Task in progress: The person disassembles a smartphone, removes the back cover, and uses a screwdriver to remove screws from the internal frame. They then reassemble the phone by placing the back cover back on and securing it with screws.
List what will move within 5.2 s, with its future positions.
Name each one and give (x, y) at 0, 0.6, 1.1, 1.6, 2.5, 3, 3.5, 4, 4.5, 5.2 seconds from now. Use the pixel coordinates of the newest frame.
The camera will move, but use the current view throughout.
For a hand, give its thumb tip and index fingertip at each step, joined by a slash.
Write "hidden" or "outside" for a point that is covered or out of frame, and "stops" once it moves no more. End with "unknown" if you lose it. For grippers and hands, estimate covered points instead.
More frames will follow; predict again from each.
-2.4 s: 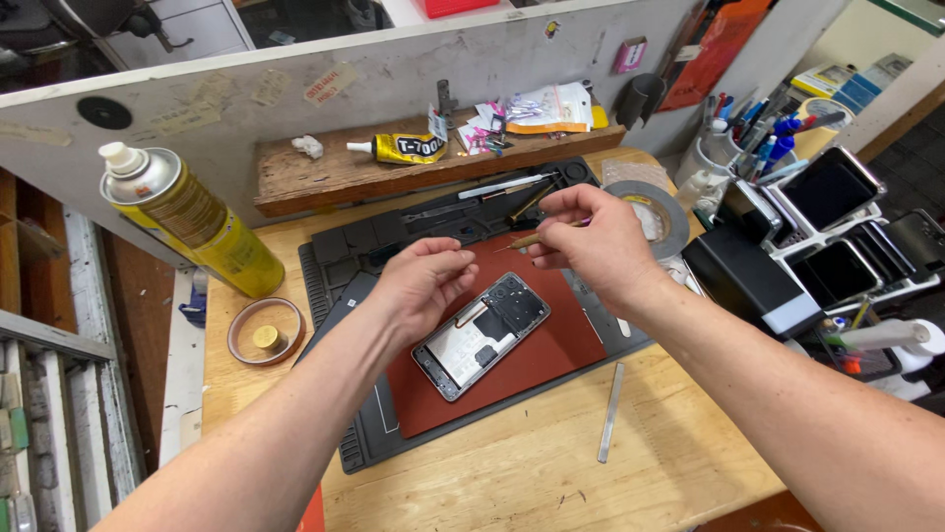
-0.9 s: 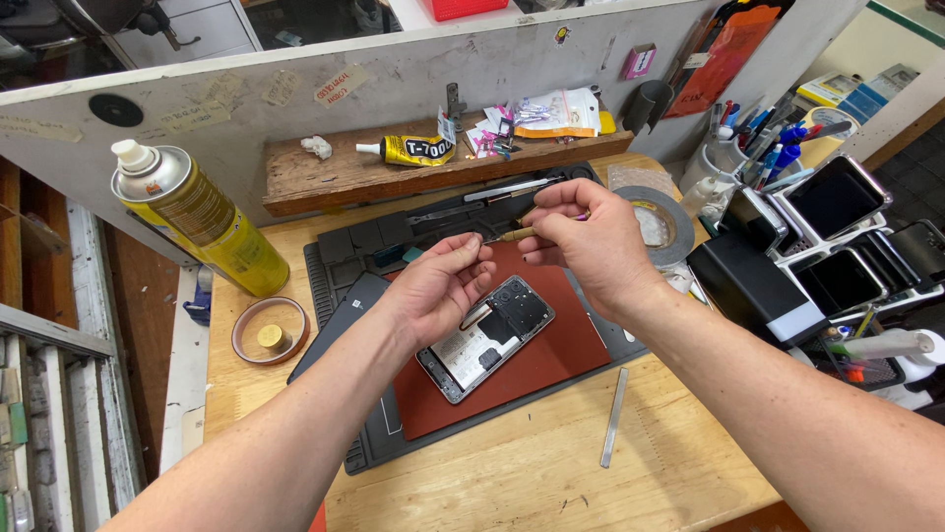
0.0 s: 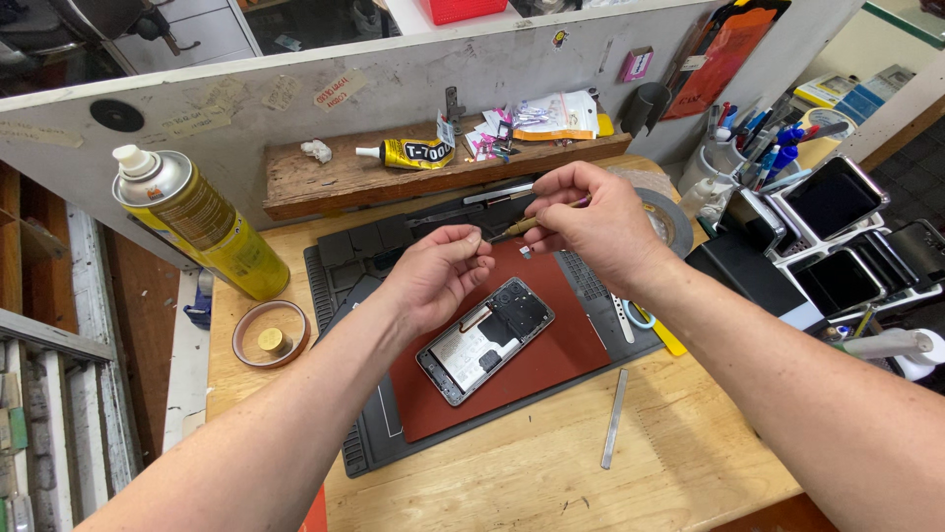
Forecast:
small gold precision screwdriver: (536, 220) (532, 232) (534, 231) (523, 259) (520, 260) (513, 263) (510, 265) (516, 266) (514, 270) (529, 251)
left hand: (475, 237)/(478, 234) (474, 245)/(476, 244) (481, 250)/(480, 246) (472, 294)/(513, 246) (476, 294)/(508, 261) (441, 270)/(440, 241) (454, 269)/(457, 259) (449, 266)/(450, 258) (463, 253)/(455, 245) (465, 265)/(462, 258)
right hand: (539, 212)/(536, 191) (532, 224)/(525, 206) (525, 226)/(523, 216) (525, 248)/(515, 238) (520, 260)/(510, 253) (513, 262)/(513, 250) (510, 262)/(499, 248) (510, 256)/(502, 243) (513, 259)/(505, 241) (528, 240)/(526, 226)

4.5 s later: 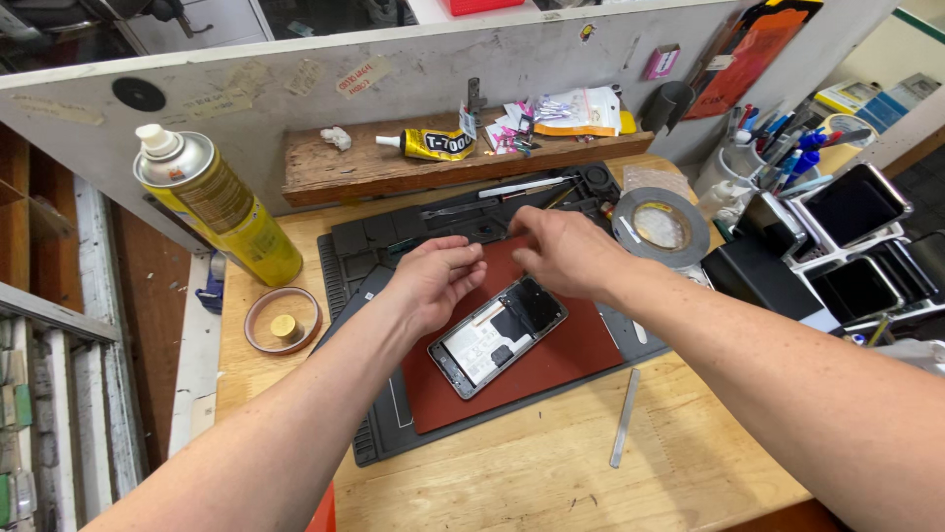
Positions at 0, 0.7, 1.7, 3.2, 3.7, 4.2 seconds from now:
small gold precision screwdriver: (526, 266) (542, 248) (538, 242) (562, 266) (560, 263) (550, 265)
left hand: (474, 248)/(466, 239) (475, 259)/(472, 252) (483, 257)/(481, 251) (519, 367)/(495, 298) stops
right hand: (525, 255)/(517, 237) (541, 236)/(539, 222) (534, 235)/(531, 220) (566, 262)/(562, 243) (565, 260)/(559, 243) (555, 258)/(544, 244)

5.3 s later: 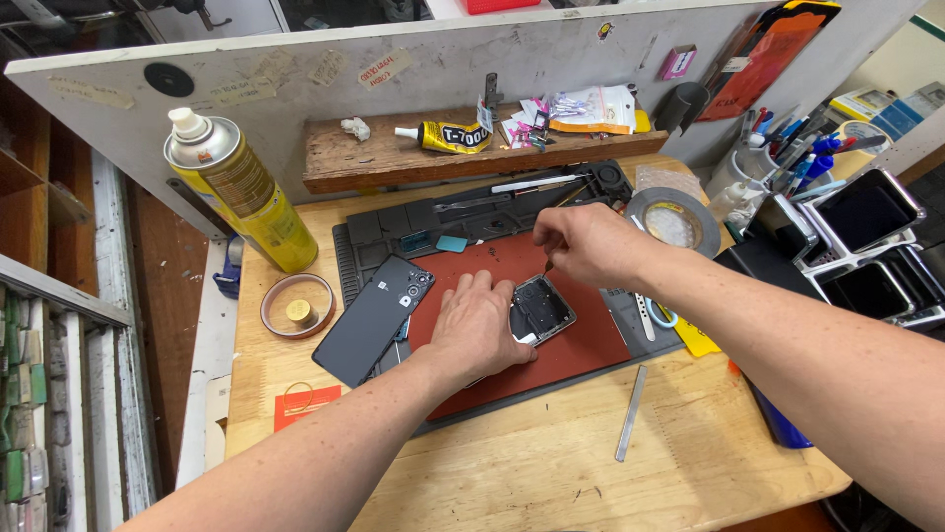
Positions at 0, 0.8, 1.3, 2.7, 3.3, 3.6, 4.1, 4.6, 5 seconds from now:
small gold precision screwdriver: (549, 263) (547, 264) (569, 254) (569, 262) (570, 280) (561, 286) (542, 283) hidden hidden
right hand: (557, 255)/(544, 241) (548, 255)/(544, 243) (577, 247)/(573, 241) (566, 268)/(561, 261) (564, 288)/(557, 280) (563, 291)/(556, 281) (542, 289)/(540, 278) (540, 283)/(535, 272) (535, 280)/(541, 275)

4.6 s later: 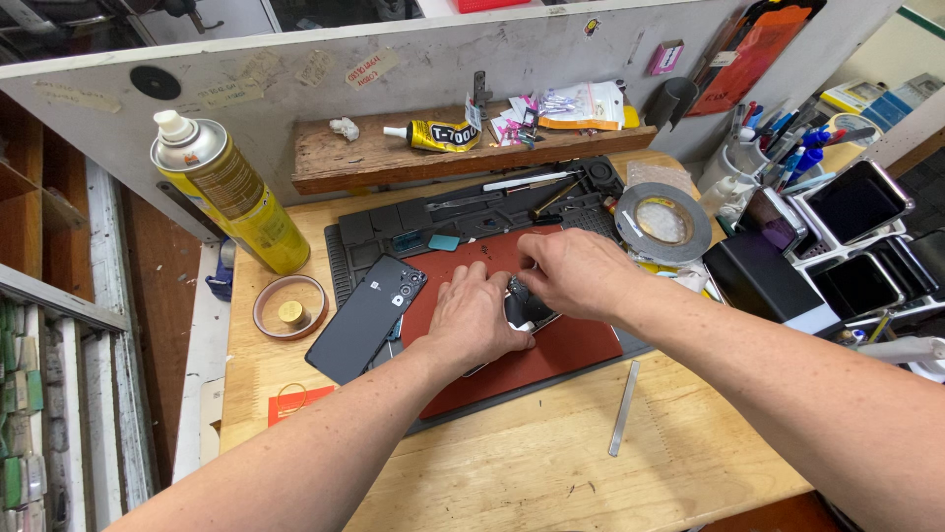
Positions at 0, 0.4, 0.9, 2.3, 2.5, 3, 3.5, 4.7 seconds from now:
small gold precision screwdriver: hidden hidden hidden (599, 276) (601, 276) (609, 270) (609, 272) (576, 233)
left hand: (529, 351)/(506, 284) (528, 351)/(506, 283) (527, 350)/(507, 284) (518, 272)/(509, 256) (504, 262)/(514, 254) (488, 248)/(505, 241) (512, 265)/(518, 263) (517, 237)/(522, 234)
right hand: (533, 280)/(529, 269) (529, 277)/(535, 272) (527, 280)/(523, 266) (607, 264)/(604, 257) (609, 262)/(605, 257) (616, 261)/(612, 257) (614, 262)/(611, 259) (586, 220)/(583, 208)

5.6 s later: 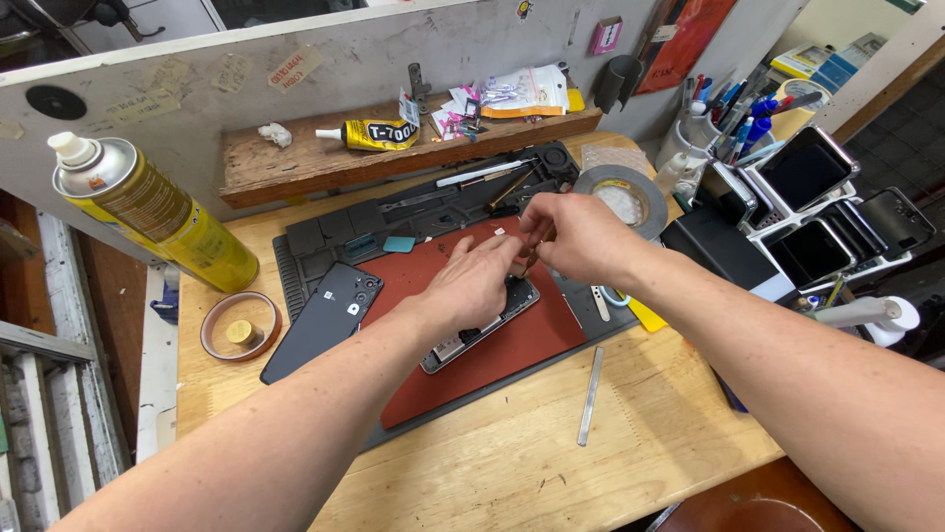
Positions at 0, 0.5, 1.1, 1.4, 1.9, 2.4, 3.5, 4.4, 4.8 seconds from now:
small gold precision screwdriver: (533, 245) (524, 256) (525, 253) (525, 253) (527, 244) (555, 247) (534, 213) (561, 243) (546, 263)
left hand: (487, 284)/(523, 256) (485, 287)/(517, 257) (506, 334)/(471, 288) (506, 334)/(472, 290) (488, 300)/(463, 274) (441, 264)/(443, 260) (473, 223)/(477, 210) (518, 273)/(527, 258) (493, 303)/(534, 275)
right hand: (541, 245)/(530, 229) (528, 254)/(527, 242) (530, 255)/(518, 239) (530, 258)/(524, 240) (528, 242)/(525, 226) (548, 245)/(550, 240) (534, 202)/(534, 195) (555, 241)/(554, 229) (547, 261)/(547, 251)

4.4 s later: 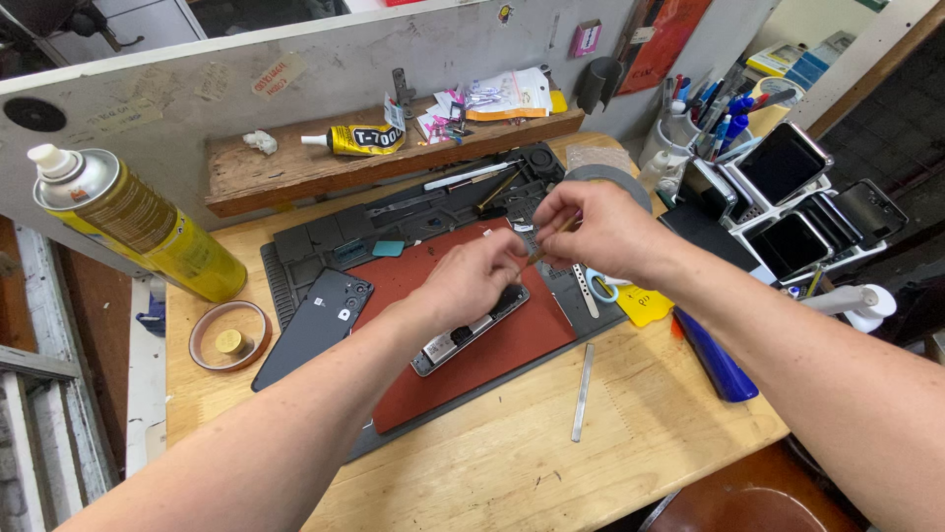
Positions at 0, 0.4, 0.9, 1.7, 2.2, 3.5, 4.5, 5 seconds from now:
small gold precision screwdriver: (549, 242) (535, 263) (533, 273) (532, 274) (532, 275) (520, 222) (518, 243) (502, 271)
left hand: (508, 274)/(517, 258) (484, 304)/(524, 275) (509, 327)/(488, 253) (509, 333)/(477, 275) (509, 330)/(479, 272) (457, 239)/(458, 238) (474, 283)/(487, 252) (460, 320)/(500, 280)
right hand: (543, 241)/(542, 228) (536, 261)/(536, 251) (531, 266)/(529, 252) (527, 268)/(535, 257) (523, 265)/(529, 256) (518, 209)/(519, 206) (513, 246)/(507, 229) (510, 276)/(500, 262)

